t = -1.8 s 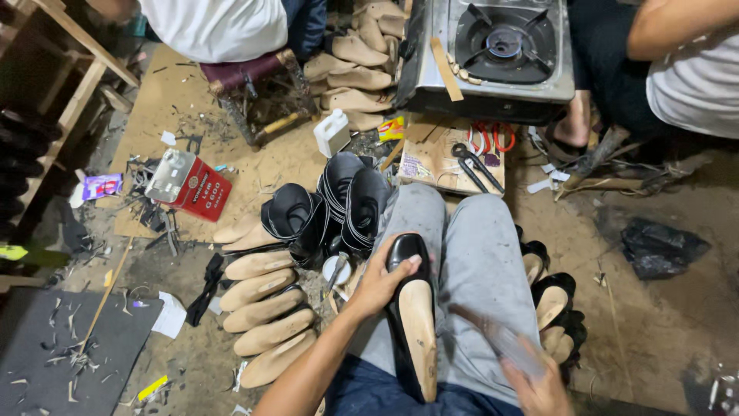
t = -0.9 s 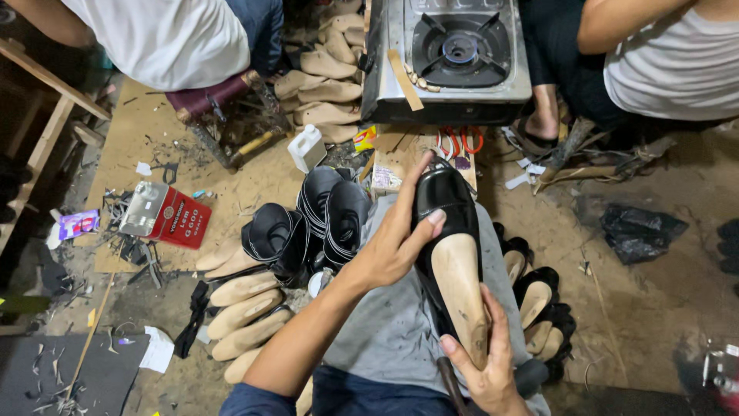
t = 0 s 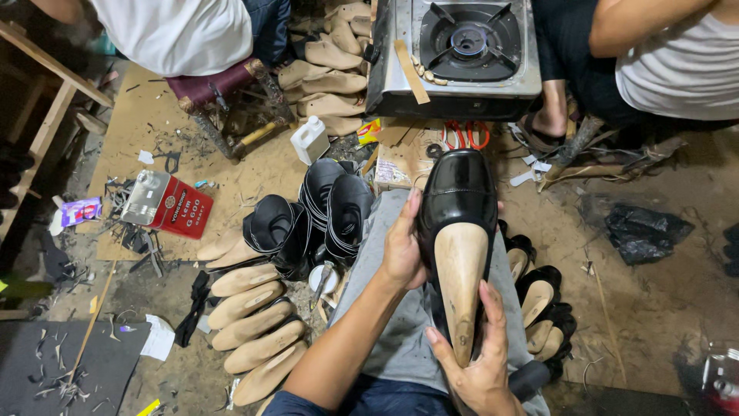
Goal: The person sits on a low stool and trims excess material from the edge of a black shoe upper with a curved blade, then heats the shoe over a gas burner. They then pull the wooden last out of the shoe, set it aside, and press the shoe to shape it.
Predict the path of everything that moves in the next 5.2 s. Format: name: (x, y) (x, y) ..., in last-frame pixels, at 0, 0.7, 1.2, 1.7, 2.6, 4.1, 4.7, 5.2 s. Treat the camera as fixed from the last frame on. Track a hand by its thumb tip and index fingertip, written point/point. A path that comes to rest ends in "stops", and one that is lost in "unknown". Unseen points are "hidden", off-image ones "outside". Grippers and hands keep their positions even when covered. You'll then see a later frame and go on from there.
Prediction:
black shoe on wooden last: (460, 248) (470, 270) (485, 274) (484, 267) (586, 359) (547, 310) stops
black-handled hammer: (523, 382) (523, 382) (523, 382) (523, 382) (523, 382) (470, 392) (423, 159) (414, 159)
left hand: (414, 188)/(477, 180) (463, 224)/(472, 214) (494, 260)/(490, 235) (462, 235)/(472, 210) (387, 262)/(382, 228) (373, 279)/(366, 245) (359, 273)/(348, 243) (343, 275)/(330, 246)
right hand: (432, 334)/(484, 285) (500, 301)/(451, 286) (484, 313)/(459, 307) (518, 307)/(476, 286) (591, 371)/(589, 374) (488, 407)/(491, 365) (439, 173)/(445, 161) (430, 168)/(435, 155)

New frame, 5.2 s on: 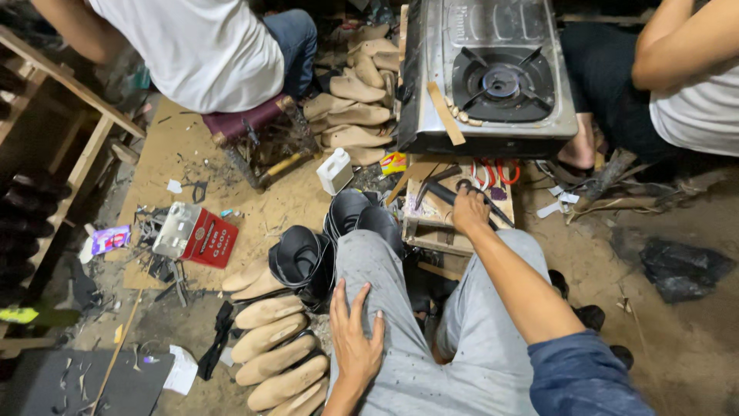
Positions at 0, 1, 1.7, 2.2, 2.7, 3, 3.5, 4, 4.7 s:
nested stack of black shoe uppers: (379, 225) (379, 225) (379, 225) (373, 243) (377, 235) (373, 229) (370, 234) stops
left hand: (378, 315)/(365, 284) (378, 312)/(366, 286) (344, 249)/(334, 239) (358, 269)/(347, 241) (379, 265)/(368, 243) (382, 221)/(384, 210) (417, 253)/(411, 226) (428, 247)/(421, 224) (428, 247)/(422, 225)
right hand: (459, 201)/(463, 188) (464, 283)/(473, 243) (478, 286)/(489, 251) (484, 285)/(497, 251) (464, 276)/(474, 243) (459, 277)/(469, 245) (441, 276)/(448, 242) stops

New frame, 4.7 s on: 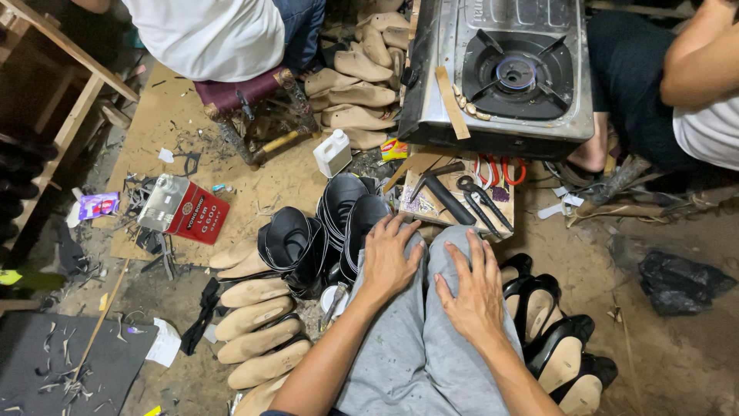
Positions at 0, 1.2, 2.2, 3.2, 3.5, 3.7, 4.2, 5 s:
left hand: (422, 246)/(417, 222) (422, 245)/(417, 221) (397, 286)/(389, 246) (433, 268)/(428, 230) (411, 269)/(399, 231) (403, 279)/(383, 239) (351, 284)/(348, 276) (333, 278)/(318, 263)

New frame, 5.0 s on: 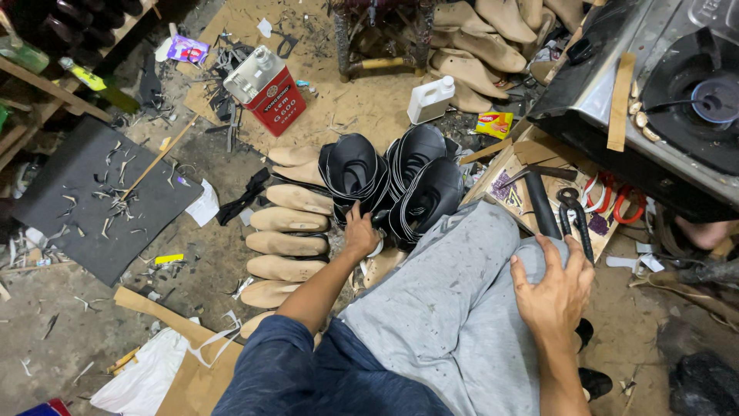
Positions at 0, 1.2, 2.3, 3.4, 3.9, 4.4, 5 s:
nested stack of black shoe uppers: (428, 200) (428, 200) (412, 200) (411, 193) (407, 186) (418, 180) (422, 200)
left hand: (379, 229)/(371, 208) (386, 232)/(385, 218) (397, 237)/(393, 228) (406, 198)/(404, 198) (383, 162)/(380, 169) (427, 221)/(425, 210) (462, 220)/(468, 208)

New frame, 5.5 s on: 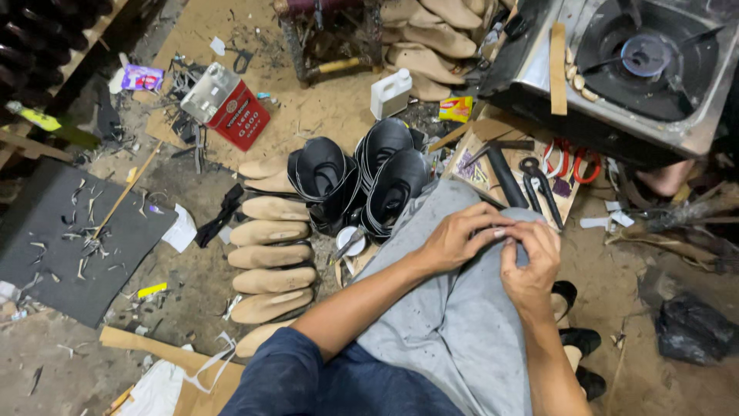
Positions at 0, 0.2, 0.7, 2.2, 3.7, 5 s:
bare wooden shoe last: (276, 208) (276, 208) (276, 208) (250, 204) (507, 275) (509, 285)
left hand: (500, 234)/(509, 220) (506, 239)/(509, 228) (492, 222)/(482, 219) (274, 207)/(282, 218) (543, 316)/(580, 259) (557, 354)/(593, 294)
right hand: (509, 238)/(506, 230) (513, 240)/(508, 232) (515, 233)/(509, 229) (611, 271)/(618, 257) (535, 304)/(557, 278) (567, 303)/(560, 304)

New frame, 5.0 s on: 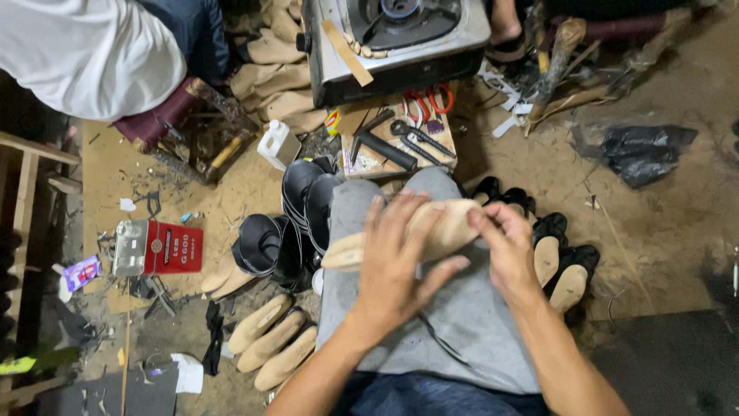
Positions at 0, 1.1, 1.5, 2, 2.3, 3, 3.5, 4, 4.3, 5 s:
bare wooden shoe last: (404, 235) (399, 219) (404, 212) stops
black leather shoe upper: hidden (318, 201) (318, 201) (328, 201) (334, 198) (298, 201) (297, 195) (295, 195) (274, 192) (311, 118)
left hand: (460, 265)/(436, 206) (337, 229)/(335, 215) (271, 216)/(271, 208) (318, 214)/(306, 211) (332, 214)/(324, 214) (269, 212)/(279, 216) (264, 220)/(277, 216) (297, 217)/(290, 210) (283, 207)/(283, 196) (287, 209)/(258, 186)
right hand: (474, 213)/(472, 217) (463, 193)/(464, 199) (505, 197)/(518, 179) (516, 190)/(518, 178) (504, 185)/(504, 177) (474, 198)/(482, 185) (269, 257)/(293, 212) (291, 220)/(292, 196) (251, 211)/(247, 182) (332, 183)/(334, 156)

